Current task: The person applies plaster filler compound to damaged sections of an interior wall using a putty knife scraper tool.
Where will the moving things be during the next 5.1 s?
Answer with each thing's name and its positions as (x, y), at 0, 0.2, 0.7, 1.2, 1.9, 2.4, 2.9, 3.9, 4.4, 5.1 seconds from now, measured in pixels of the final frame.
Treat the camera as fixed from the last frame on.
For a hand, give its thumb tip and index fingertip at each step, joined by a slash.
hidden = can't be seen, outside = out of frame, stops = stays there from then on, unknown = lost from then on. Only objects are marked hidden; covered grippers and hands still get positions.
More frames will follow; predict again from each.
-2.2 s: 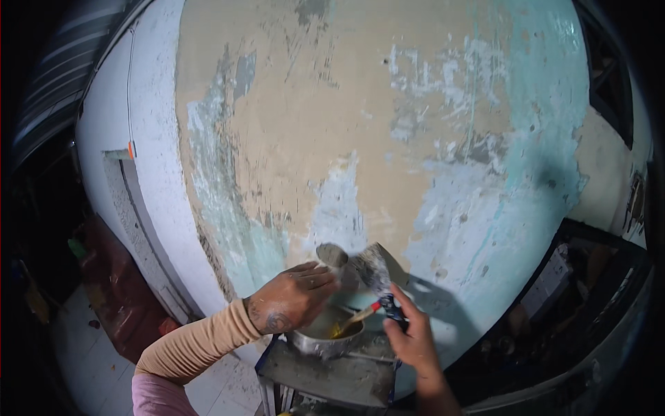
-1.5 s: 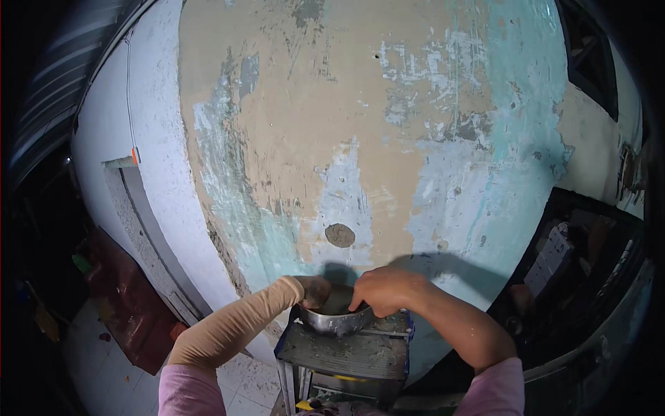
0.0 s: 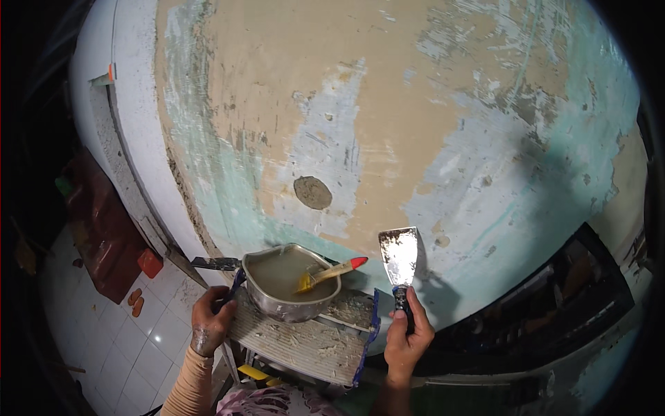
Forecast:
metal putty knife with dark handle: (400, 270) (398, 266) (404, 275) (411, 282) (413, 273) (418, 277) (402, 256) (419, 277) (401, 272) (407, 287)
right hand: (399, 315)/(406, 294) (398, 311)/(406, 290) (402, 315)/(408, 295) (409, 324)/(415, 305) (415, 316)/(421, 297) (416, 317)/(423, 296) (410, 307)/(416, 284) (418, 315)/(424, 292) (409, 315)/(416, 293) (406, 318)/(412, 298)

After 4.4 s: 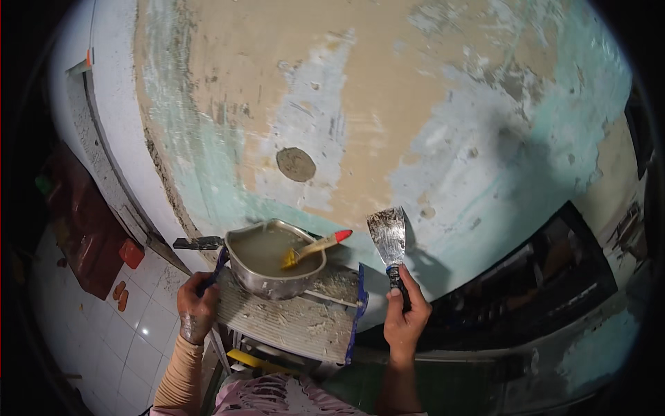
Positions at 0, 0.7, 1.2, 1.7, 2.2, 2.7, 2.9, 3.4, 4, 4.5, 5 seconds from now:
metal putty knife with dark handle: (391, 251) (397, 266) (384, 257) (353, 235) (373, 252) (339, 235) (377, 256) (362, 245) (362, 251) (333, 232) (372, 253)
right hand: (400, 294)/(406, 272) (398, 296)/(403, 276) (393, 298)/(398, 276) (370, 279)/(370, 254) (392, 292)/(388, 266) (370, 280)/(365, 255) (389, 295)/(387, 268) (374, 283)/(370, 258) (370, 282)/(367, 257) (357, 278)/(352, 252) (387, 291)/(386, 267)

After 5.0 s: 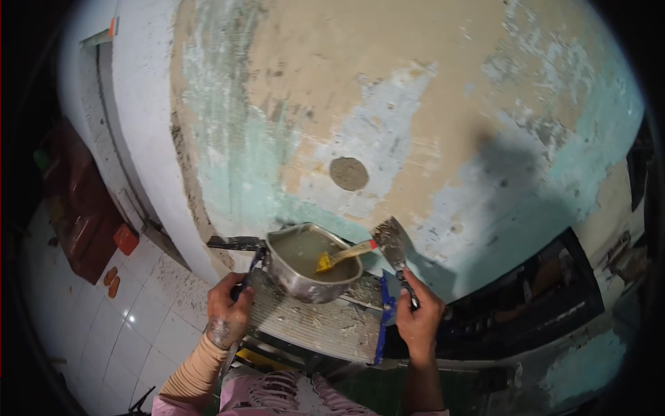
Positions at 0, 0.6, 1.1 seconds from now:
metal putty knife with dark handle: (394, 255) (378, 245) (388, 254)
right hand: (405, 291)/(407, 269) (393, 284)/(393, 262) (392, 283)/(394, 260)

